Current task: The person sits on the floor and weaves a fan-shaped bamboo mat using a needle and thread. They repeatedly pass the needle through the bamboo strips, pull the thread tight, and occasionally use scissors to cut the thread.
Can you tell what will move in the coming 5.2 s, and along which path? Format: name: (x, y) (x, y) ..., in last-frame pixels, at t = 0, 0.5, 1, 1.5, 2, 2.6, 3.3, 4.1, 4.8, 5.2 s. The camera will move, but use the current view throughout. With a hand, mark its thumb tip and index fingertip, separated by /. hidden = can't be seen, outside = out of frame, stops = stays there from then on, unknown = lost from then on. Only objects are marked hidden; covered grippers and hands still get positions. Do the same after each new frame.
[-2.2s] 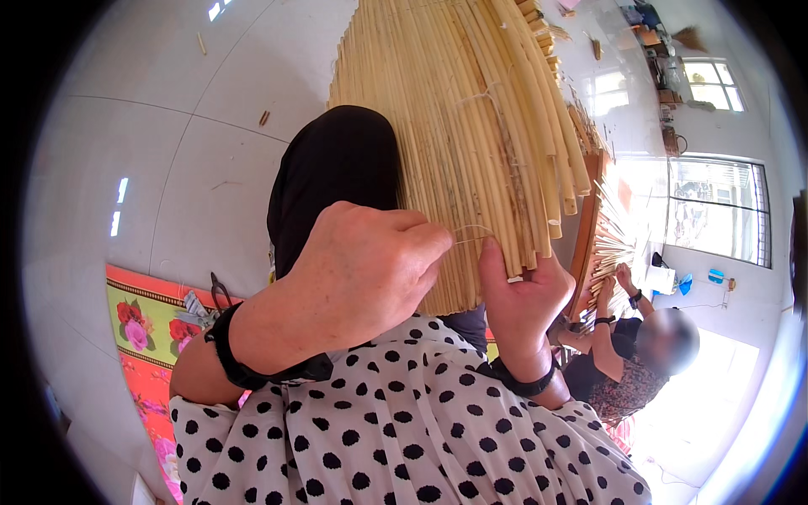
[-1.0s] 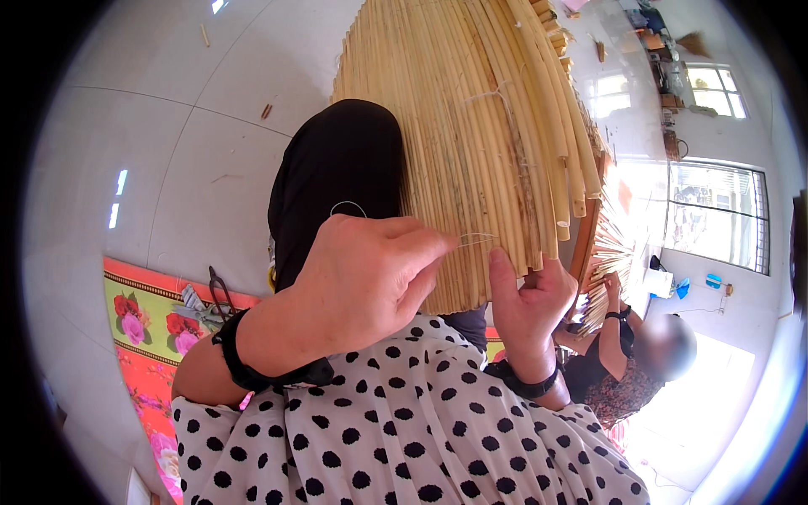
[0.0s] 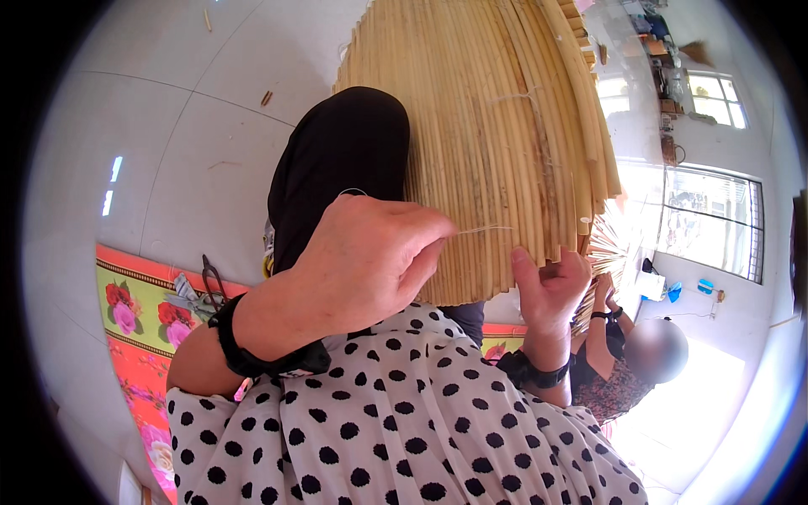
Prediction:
round bamboo stick mat: (480, 133) (479, 133) (480, 133) (481, 133) (482, 122) (480, 116) (482, 125) (478, 119) (467, 90) (459, 92)
needle with white thread: (467, 231) (489, 238) (488, 238) (490, 238) (512, 243) hidden hidden (487, 231) hidden hidden
left hand: (425, 242)/(439, 233) (443, 248)/(463, 238) (443, 250)/(463, 241) (444, 250)/(463, 240) (450, 238)/(445, 236) (465, 239)/(455, 240) (447, 243)/(445, 242) (445, 230)/(457, 226) (361, 248)/(370, 235) (349, 251)/(359, 238)
right hand: (515, 252)/(528, 231) (507, 251)/(522, 230) (506, 253)/(528, 224) (505, 253)/(528, 225) (509, 251)/(527, 230) (511, 250)/(527, 233) (509, 246)/(524, 241) (492, 254)/(510, 233) (449, 306)/(477, 227) (460, 258)/(458, 223)

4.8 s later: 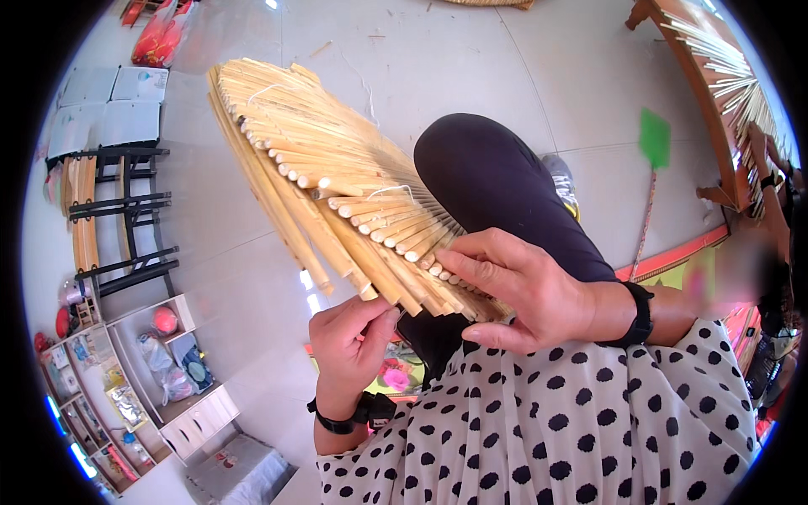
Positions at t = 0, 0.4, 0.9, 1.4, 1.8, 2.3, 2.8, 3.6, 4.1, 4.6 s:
round bamboo stick mat: (347, 177) (356, 172) (352, 173) (351, 174) (351, 172) (349, 176) (350, 172) (393, 176) (392, 167) (417, 151)
needle with white thread: hidden hidden hidden hidden hidden hidden hidden (435, 265) (452, 251) (382, 275)
left hand: (393, 309)/(391, 300) (381, 317)/(378, 309) (370, 320)/(368, 306) (371, 328)/(376, 309) (372, 319)/(377, 300) (376, 319)/(374, 294) (385, 317)/(389, 291) (428, 277)/(427, 267) (429, 275)/(430, 267) (364, 289)/(367, 288)
right hand: (467, 329)/(450, 255) (470, 279)/(444, 255) (464, 285)/(445, 258) (460, 293)/(444, 260) (458, 295)/(446, 260) (457, 292)/(442, 261) (466, 316)/(448, 255) (472, 289)/(473, 235) (479, 262)/(480, 232) (510, 235)/(516, 211)

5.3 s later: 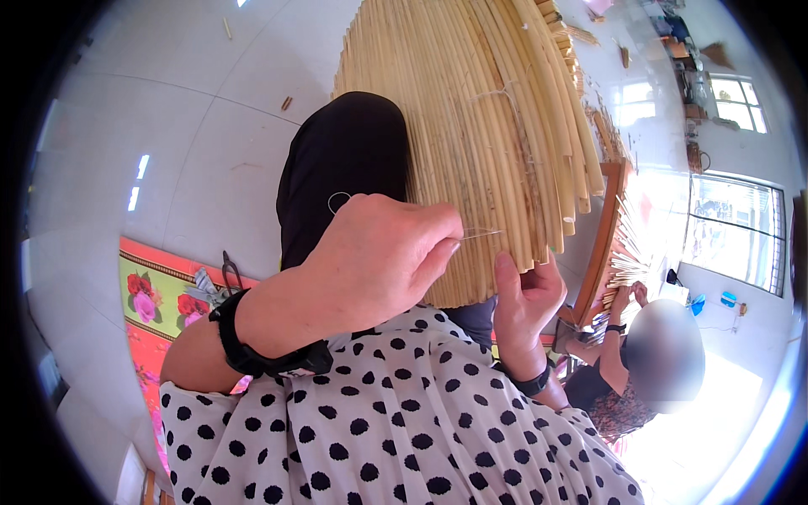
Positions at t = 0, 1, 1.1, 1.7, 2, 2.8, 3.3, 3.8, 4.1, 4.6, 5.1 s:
round bamboo stick mat: (473, 133) (473, 138) (474, 139) (476, 141) (476, 142) (479, 119) (483, 103) (470, 95) stops
needle with white thread: (475, 236) (485, 250) (485, 251) (485, 251) (487, 252) (461, 249) (406, 266) hidden hidden hidden hidden
left hand: (442, 242)/(443, 241) (446, 263)/(457, 257) (448, 263)/(456, 259) (447, 263)/(453, 260) (448, 265)/(455, 260) (437, 263)/(435, 259) (394, 263)/(396, 258) (364, 278)/(369, 257) (364, 278)/(365, 265) (367, 270)/(358, 279) (377, 263)/(371, 262)
right hand: (497, 254)/(508, 234) (513, 256)/(522, 230) (510, 256)/(521, 231) (509, 255)/(519, 236) (508, 256)/(519, 237) (477, 257)/(504, 232) (459, 272)/(489, 230) (461, 267)/(463, 223) (453, 267)/(465, 223) stops

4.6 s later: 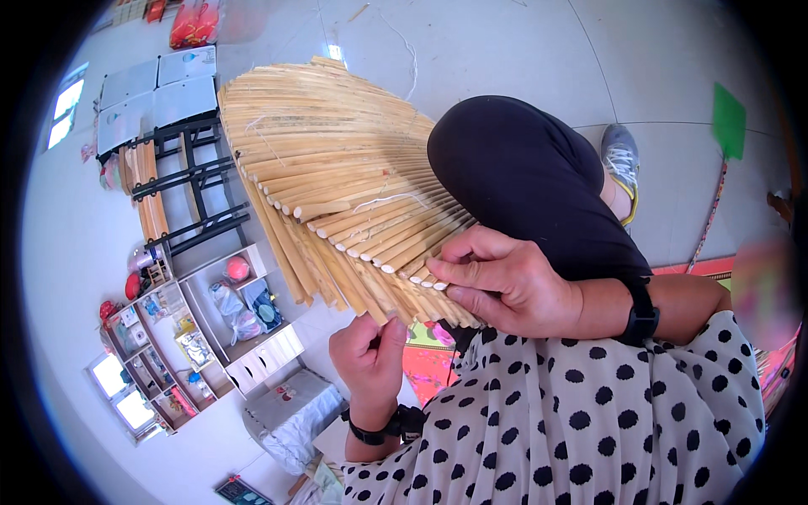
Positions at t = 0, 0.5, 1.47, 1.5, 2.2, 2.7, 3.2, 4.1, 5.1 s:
round bamboo stick mat: (346, 187) (347, 186) (347, 187) (347, 187) (354, 194) (390, 184) (406, 178) (416, 159) (420, 157)
needle with white thread: hidden hidden hidden hidden (432, 288) (452, 278) (407, 316) (469, 275) (466, 247)
left hand: (397, 317)/(396, 323) (397, 313)/(398, 312) (402, 316)/(396, 302) (402, 316)/(396, 302) (426, 306)/(423, 292) (445, 291)/(439, 293) (401, 320)/(398, 328) (460, 284)/(456, 284) (467, 249)/(452, 247)
right hand: (455, 294)/(429, 268) (456, 291)/(428, 266) (457, 296)/(431, 269) (458, 296)/(431, 269) (457, 322)/(468, 248) (479, 263)/(489, 253) (491, 250)/(505, 250) (513, 250)/(524, 244) (518, 253)/(521, 242)

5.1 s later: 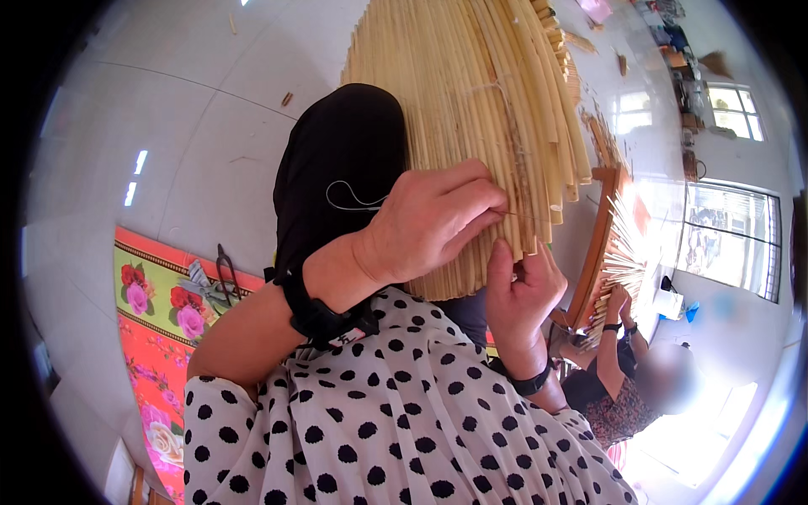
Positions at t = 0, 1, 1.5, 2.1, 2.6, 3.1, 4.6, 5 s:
round bamboo stick mat: (470, 126) (469, 115) (467, 111) (470, 109) (474, 113) (473, 120) (475, 134) (475, 133)
needle with white thread: (509, 213) (539, 222) (537, 213) (543, 203) (547, 209) (531, 212) (481, 225) (478, 226)
left hand: (491, 216)/(496, 206) (506, 214)/(505, 202) (513, 213)/(510, 199) (523, 202)/(520, 188) (521, 209)/(520, 195) (514, 212)/(515, 201) (444, 230)/(456, 221) (442, 232)/(455, 223)
right hand: (495, 242)/(505, 234) (493, 258)/(516, 231) (501, 252)/(522, 228) (520, 226)/(530, 224) (521, 230)/(530, 227) (508, 238)/(522, 237) (498, 234)/(512, 227) (498, 234)/(511, 226)

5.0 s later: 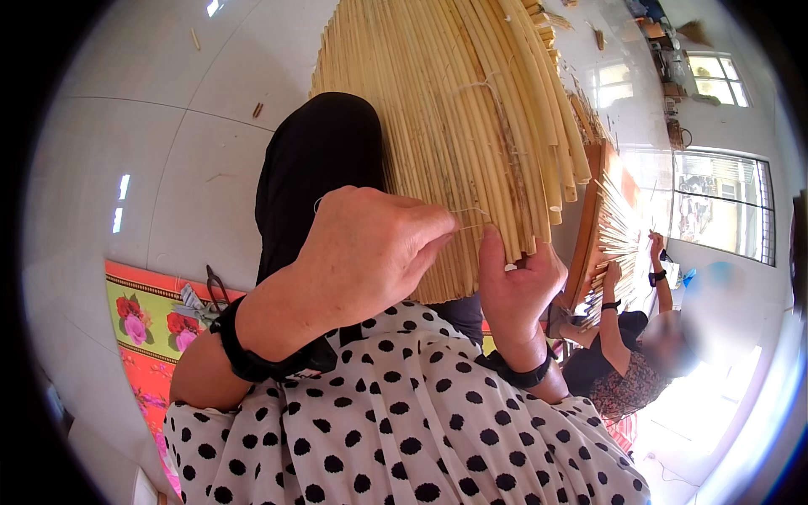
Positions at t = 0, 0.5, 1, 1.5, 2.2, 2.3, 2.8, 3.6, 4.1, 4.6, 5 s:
round bamboo stick mat: (454, 126) (456, 127) (458, 128) (457, 128) (456, 129) (455, 130) (446, 129) (423, 71) (425, 82) (433, 79) (439, 81)
needle with white thread: (467, 227) (469, 229) (472, 230) (471, 230) (470, 229) (468, 230) (459, 232) (405, 236) hidden hidden hidden
left hand: (429, 238)/(442, 227) (430, 239)/(442, 228) (429, 243)/(445, 232) (430, 241)/(443, 234) (430, 241)/(442, 232) (428, 241)/(439, 232) (422, 242)/(430, 233) (381, 247)/(396, 231) (339, 257)/(338, 238) (324, 252)/(332, 233) (323, 251)/(330, 226)
right hand: (488, 232)/(502, 221) (488, 232)/(500, 222) (489, 232)/(503, 220) (489, 233)/(504, 217) (486, 233)/(501, 221) (486, 234)/(500, 222) (474, 233)/(493, 225) (430, 256)/(459, 227) (439, 301)/(447, 210) (445, 297)/(449, 201) (448, 299)/(452, 211)

